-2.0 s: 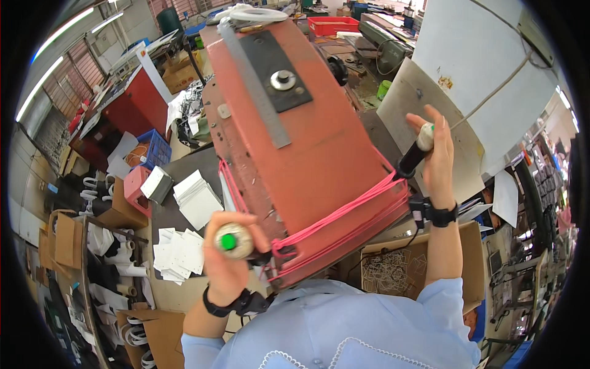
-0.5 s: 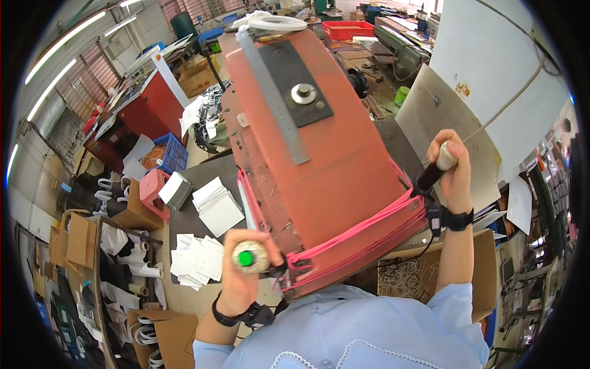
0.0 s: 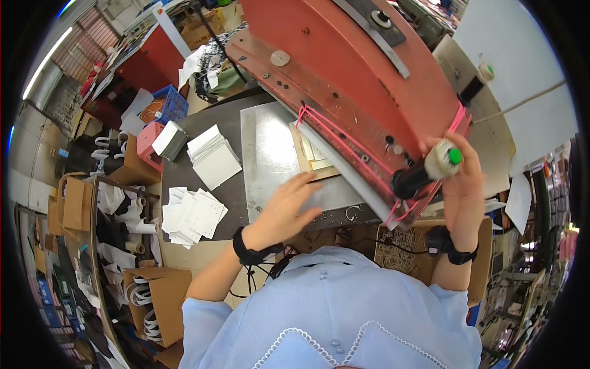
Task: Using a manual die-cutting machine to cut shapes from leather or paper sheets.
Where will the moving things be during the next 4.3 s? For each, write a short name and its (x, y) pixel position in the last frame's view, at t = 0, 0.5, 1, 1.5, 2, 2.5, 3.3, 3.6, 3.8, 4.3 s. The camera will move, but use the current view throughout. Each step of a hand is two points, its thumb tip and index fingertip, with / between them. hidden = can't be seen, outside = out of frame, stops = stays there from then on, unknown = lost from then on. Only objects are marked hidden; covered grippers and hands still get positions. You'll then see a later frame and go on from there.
red swing arm of the cutting press: (360, 92) (364, 57) (359, 48) stops
white sheet 1: (314, 152) (314, 152) (332, 136) (310, 178) (306, 224) (210, 206) (210, 212) stops
white sheet 2: (218, 165) (218, 165) (218, 165) (218, 165) (218, 165) (218, 165) (221, 164) (212, 156) (234, 163) (348, 148)
thin white trim frame 1: hidden hidden hidden hidden (300, 181) (420, 217) hidden hidden hidden hidden
left hand: (318, 211)/(321, 185) (322, 187)/(318, 158) (324, 189)/(319, 158) (296, 193)/(293, 170) (287, 227)/(290, 209) (205, 212)/(197, 202) (213, 168)/(200, 160) (191, 155)/(188, 151) (211, 164)/(212, 166) (307, 162)/(305, 141)
right hand: (466, 161)/(450, 129) (468, 112)/(490, 98) (353, 142)/(361, 145) (351, 177)/(349, 179) (321, 194)/(323, 196) (428, 210)/(426, 211) (386, 193)/(385, 185) (369, 191)/(366, 185) (354, 195)/(350, 189) (366, 147)/(363, 150)

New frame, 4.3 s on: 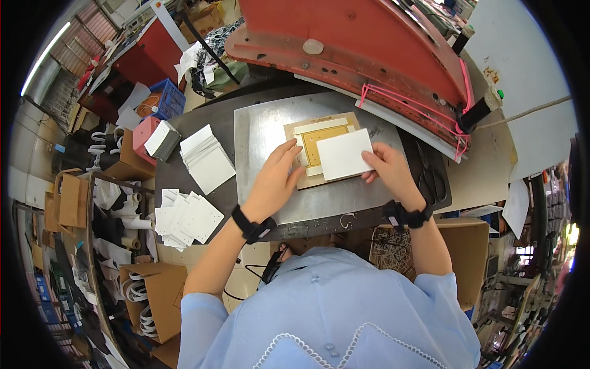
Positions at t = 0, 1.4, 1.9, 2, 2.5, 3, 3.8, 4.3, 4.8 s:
red swing arm of the cutting press: (360, 48) (360, 48) (360, 48) (360, 48) (362, 48) (366, 62) (310, 117) (299, 123) (304, 124)
white sheet 2: (345, 154) (326, 146) (327, 145) (326, 145) (323, 155) stops
left hand: (301, 168)/(300, 146) (309, 164)/(306, 140) (308, 163)/(306, 139) (307, 160)/(304, 137) (252, 191)/(255, 179) (315, 247)/(329, 227) (165, 223)/(200, 179) (160, 225)/(173, 179) (152, 231)/(194, 216)
right hand: (364, 153)/(361, 155) (349, 155)/(346, 141) (350, 154)/(348, 143) (351, 152)/(349, 140) (481, 98)/(490, 95) (452, 150)/(467, 128) (486, 128)/(467, 108) (457, 155)/(444, 132) (460, 152)/(445, 140)

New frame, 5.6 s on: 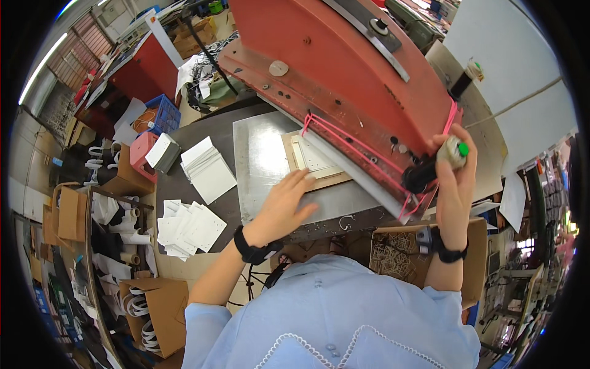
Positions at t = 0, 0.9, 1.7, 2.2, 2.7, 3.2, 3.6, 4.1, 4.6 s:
red swing arm of the cutting press: (355, 92) (350, 60) stops
white sheet 2: (316, 158) (324, 146) (289, 193) (202, 227) stops
white sheet 3: (214, 179) (214, 179) (214, 179) (214, 179) (212, 174) (264, 199) (345, 154) (325, 150) (325, 150)
thin white trim frame 2: hidden hidden (314, 213) (421, 249) hidden hidden hidden hidden hidden
left hand: (315, 209)/(314, 178) (314, 200)/(310, 168) (276, 199)/(276, 188) (197, 219)/(192, 205) (204, 178)/(192, 171) (231, 193)/(233, 192) (297, 178)/(293, 160) (301, 172)/(300, 154) (302, 172)/(302, 152)
right hand: (451, 155)/(451, 127) (343, 149)/(348, 148) (345, 181)/(339, 181) (443, 233)/(444, 229) (396, 213)/(397, 202) (337, 215)/(330, 202) (360, 154)/(357, 154) (341, 145)/(341, 144) (340, 146)/(340, 144)

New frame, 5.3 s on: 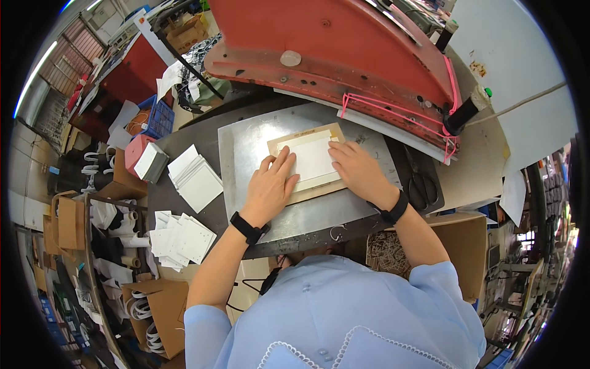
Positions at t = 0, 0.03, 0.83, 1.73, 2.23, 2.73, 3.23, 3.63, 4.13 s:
red swing arm of the cutting press: (341, 55) (341, 55) (341, 51) (329, 113) (294, 132) (294, 143) (320, 119) (334, 94) (338, 55)
white sheet 3: (311, 160) (311, 160) (301, 173) stops
left hand: (295, 178)/(292, 156) (295, 178)/(292, 156) (274, 205)/(270, 187) (349, 290)/(332, 196) (170, 265)/(192, 218) (188, 263)/(210, 242) (327, 304)/(307, 220) (302, 214)/(301, 187) (299, 203)/(295, 175)
right hand: (336, 166)/(332, 154) (336, 166)/(332, 154) (456, 99)/(463, 94) (498, 118)/(493, 102) (466, 140)/(448, 117) (451, 148)/(436, 147) (483, 100)/(467, 98) (497, 169)/(466, 141) (434, 131)/(453, 106)

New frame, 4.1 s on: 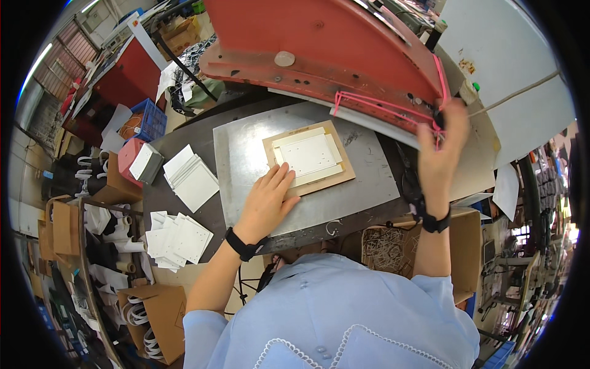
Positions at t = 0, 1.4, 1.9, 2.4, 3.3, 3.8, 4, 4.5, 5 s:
white sheet 3: (307, 154) (282, 212) (224, 196) (200, 222) stops
white sheet 4: (196, 187) (196, 187) (196, 187) (196, 187) (287, 218) (312, 154) (309, 153) (308, 155) (305, 158)
thin white trim frame 3: hidden (300, 213) (397, 236) hidden hidden hidden hidden hidden hidden
left hand: (296, 199)/(291, 172) (261, 209)/(263, 212) (207, 198)/(217, 194) (188, 211)/(178, 192) (257, 215)/(254, 206) (288, 176)/(285, 159) (287, 177)/(282, 158) (286, 175)/(288, 157) (289, 175)/(290, 156)
right hand: (426, 125)/(443, 100) (325, 201)/(320, 193) (419, 224)/(418, 217) (380, 229)/(381, 216) (308, 220)/(304, 212) (331, 147)/(330, 143) (327, 147)/(326, 143) (324, 151)/(326, 146) (326, 169)/(327, 151)

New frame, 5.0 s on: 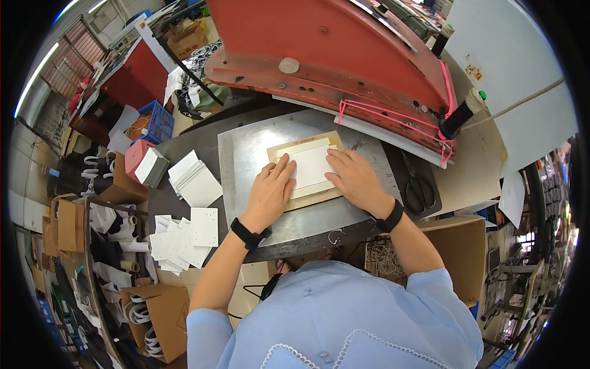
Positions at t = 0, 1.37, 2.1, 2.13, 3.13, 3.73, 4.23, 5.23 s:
wooden cutting die board: (307, 170) (266, 234) (257, 253) (258, 254) (190, 261) (166, 258) (175, 253) (182, 246)
white sheet 4: (309, 167) (267, 233) (259, 254) (260, 255) hidden hidden hidden hidden
left hand: (292, 183)/(293, 164) (239, 260)/(235, 261) (247, 278)/(241, 270) (246, 278)/(239, 271) (196, 278)/(212, 267) (188, 274)/(202, 263) (194, 277)/(205, 266) (197, 275)/(206, 261)
right hand: (329, 178)/(330, 160) (297, 238)/(294, 217) (290, 263)/(284, 239) (290, 262)/(284, 239) (278, 244)/(272, 215) (227, 282)/(203, 268) (214, 293)/(193, 289) (214, 283)/(184, 271)

